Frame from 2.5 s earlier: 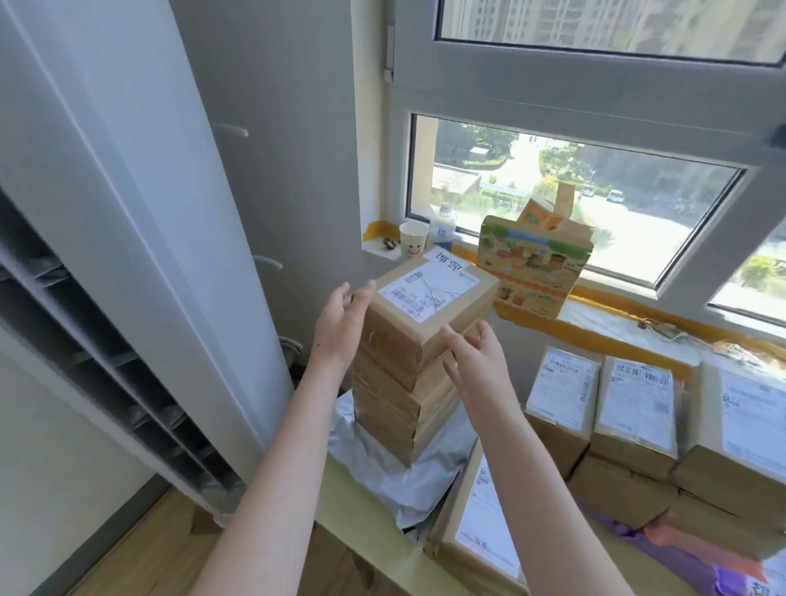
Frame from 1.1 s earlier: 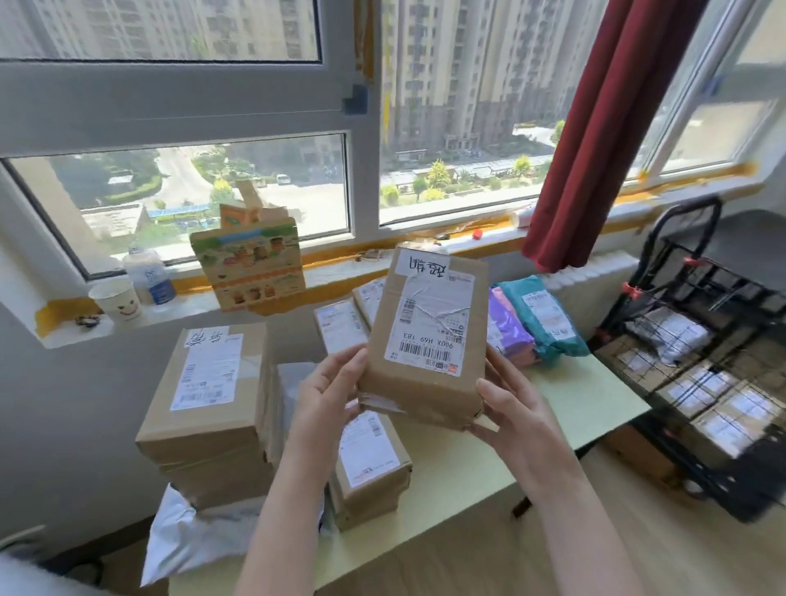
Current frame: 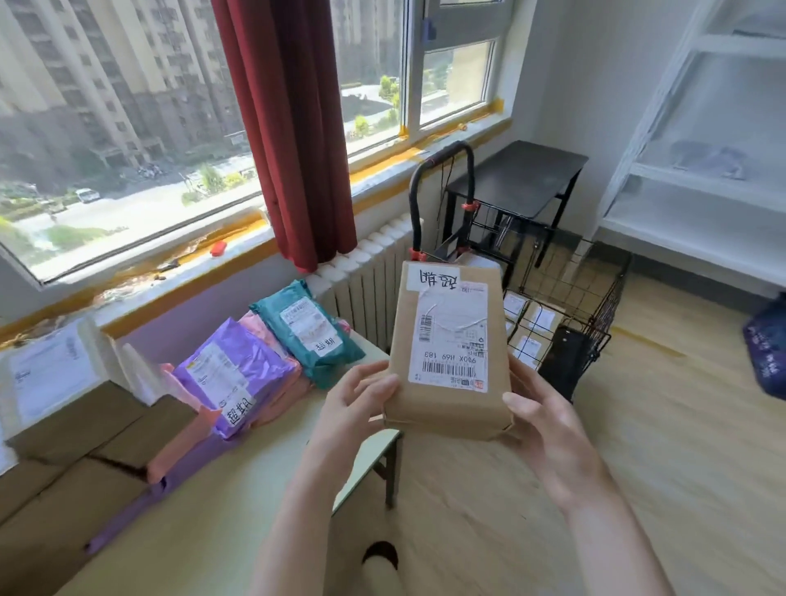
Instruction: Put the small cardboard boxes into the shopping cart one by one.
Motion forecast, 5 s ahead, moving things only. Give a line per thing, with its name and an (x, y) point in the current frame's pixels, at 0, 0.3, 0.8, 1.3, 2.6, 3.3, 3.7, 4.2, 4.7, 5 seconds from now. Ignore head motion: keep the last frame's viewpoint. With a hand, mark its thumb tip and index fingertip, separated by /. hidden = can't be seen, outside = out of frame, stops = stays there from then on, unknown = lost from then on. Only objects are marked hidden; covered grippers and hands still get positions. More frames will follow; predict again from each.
cardboard box with black handwritten sticker: (448, 344) (462, 300) (518, 272) (578, 237) (575, 293) (565, 306) (573, 315) (575, 319) (571, 328) (571, 328)
left hand: (395, 386)/(398, 367) (435, 307)/(425, 313) (489, 268)/(481, 279) (557, 235)/(543, 248) (555, 295)/(556, 297) (556, 311)/(552, 317) (561, 316)/(558, 314) (558, 322)/(566, 317) (551, 334)/(557, 329) (549, 328)/(556, 326)
right hand: (504, 402)/(490, 354) (502, 334)/(496, 304) (537, 289)/(546, 281) (598, 244)/(599, 244) (582, 304)/(596, 302) (570, 320)/(584, 310) (580, 325)/(595, 323) (576, 337)/(588, 324) (564, 340)/(571, 332) (560, 339)/(570, 331)

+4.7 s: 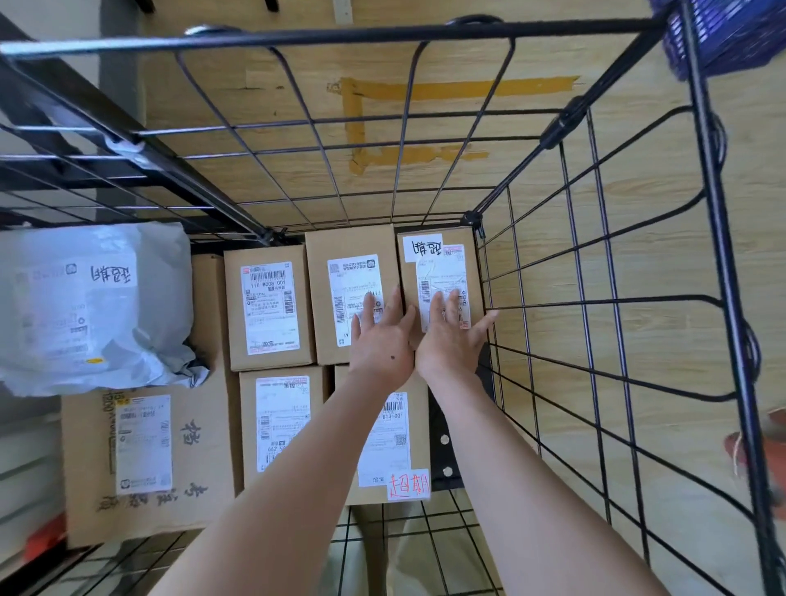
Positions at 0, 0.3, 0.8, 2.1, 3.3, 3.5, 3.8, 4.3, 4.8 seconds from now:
cardboard box with black handwritten sticker: (442, 283) (441, 283) (427, 291) stops
left hand: (409, 340)/(413, 301) (396, 333)/(408, 297) (354, 315)/(360, 321) unknown
right hand: (443, 336)/(444, 289) (435, 341)/(441, 289) (432, 335)/(419, 309) unknown

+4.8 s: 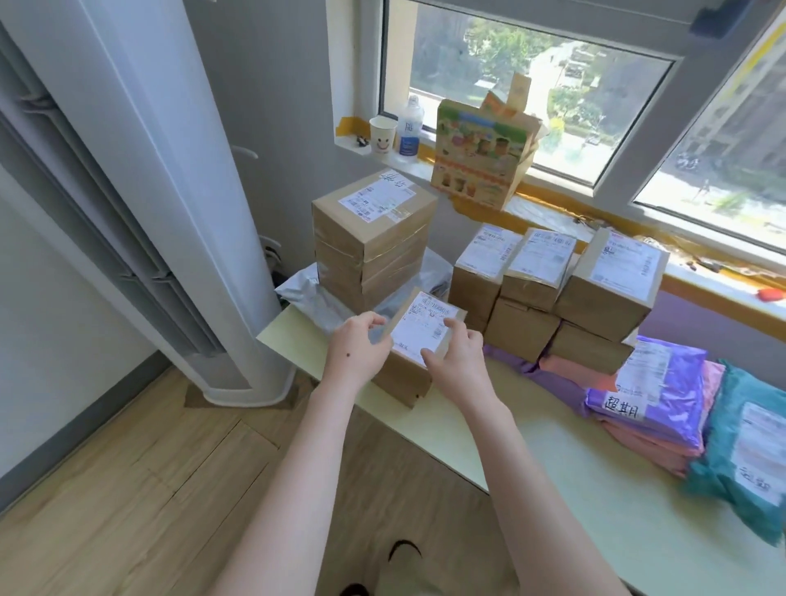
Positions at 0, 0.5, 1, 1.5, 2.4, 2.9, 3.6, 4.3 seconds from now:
small cardboard box with large white label: (420, 333) (427, 331) (473, 332) (603, 403) outside outside outside outside
left hand: (388, 333)/(386, 319) (402, 341)/(401, 344) (438, 347)/(433, 336) (558, 439)/(548, 397) outside outside outside outside
right hand: (425, 349)/(443, 319) (438, 358)/(444, 348) (486, 377)/(505, 353) (659, 499)/(667, 459) outside outside outside outside

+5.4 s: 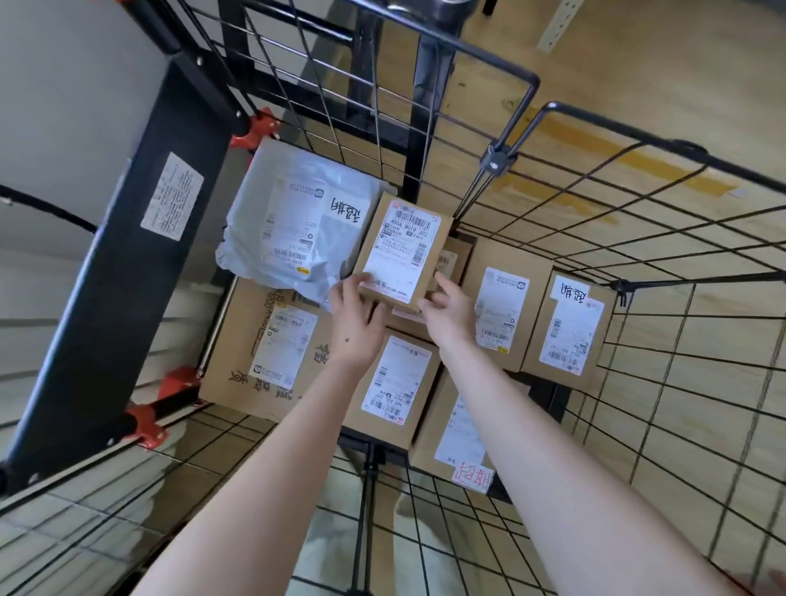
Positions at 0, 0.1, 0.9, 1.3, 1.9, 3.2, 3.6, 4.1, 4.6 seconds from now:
left hand: (378, 307)/(369, 280) (383, 308)/(372, 278) (511, 306)/(514, 330) unknown
right hand: (419, 302)/(437, 273) (419, 300)/(438, 273) (550, 360)/(516, 331) unknown

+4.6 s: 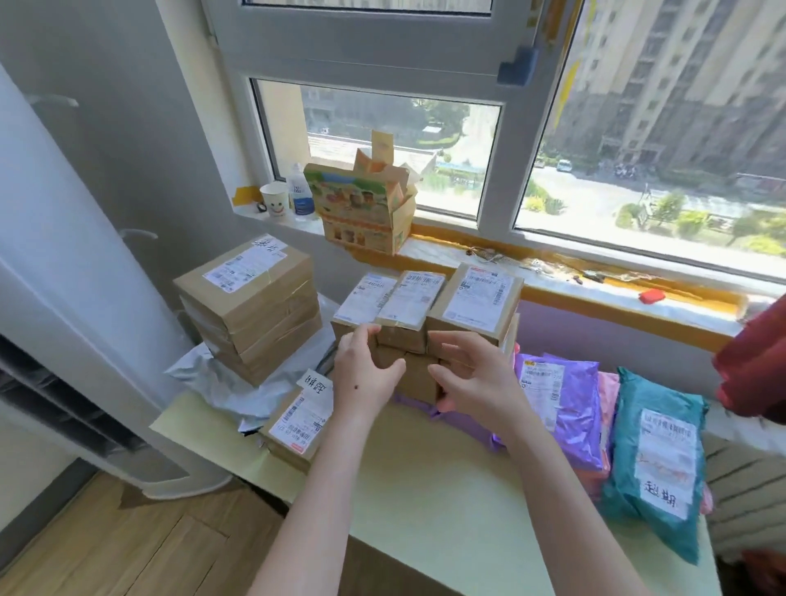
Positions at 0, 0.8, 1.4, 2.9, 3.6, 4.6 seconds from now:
small narrow cardboard box with white label: (410, 307) (409, 302) (411, 298) outside outside outside
left hand: (401, 357)/(383, 327) (419, 334)/(391, 305) (418, 329)/(385, 303) (727, 511)/(717, 487) outside outside
right hand: (432, 366)/(425, 335) (413, 341)/(424, 302) (431, 348)/(442, 308) outside outside outside

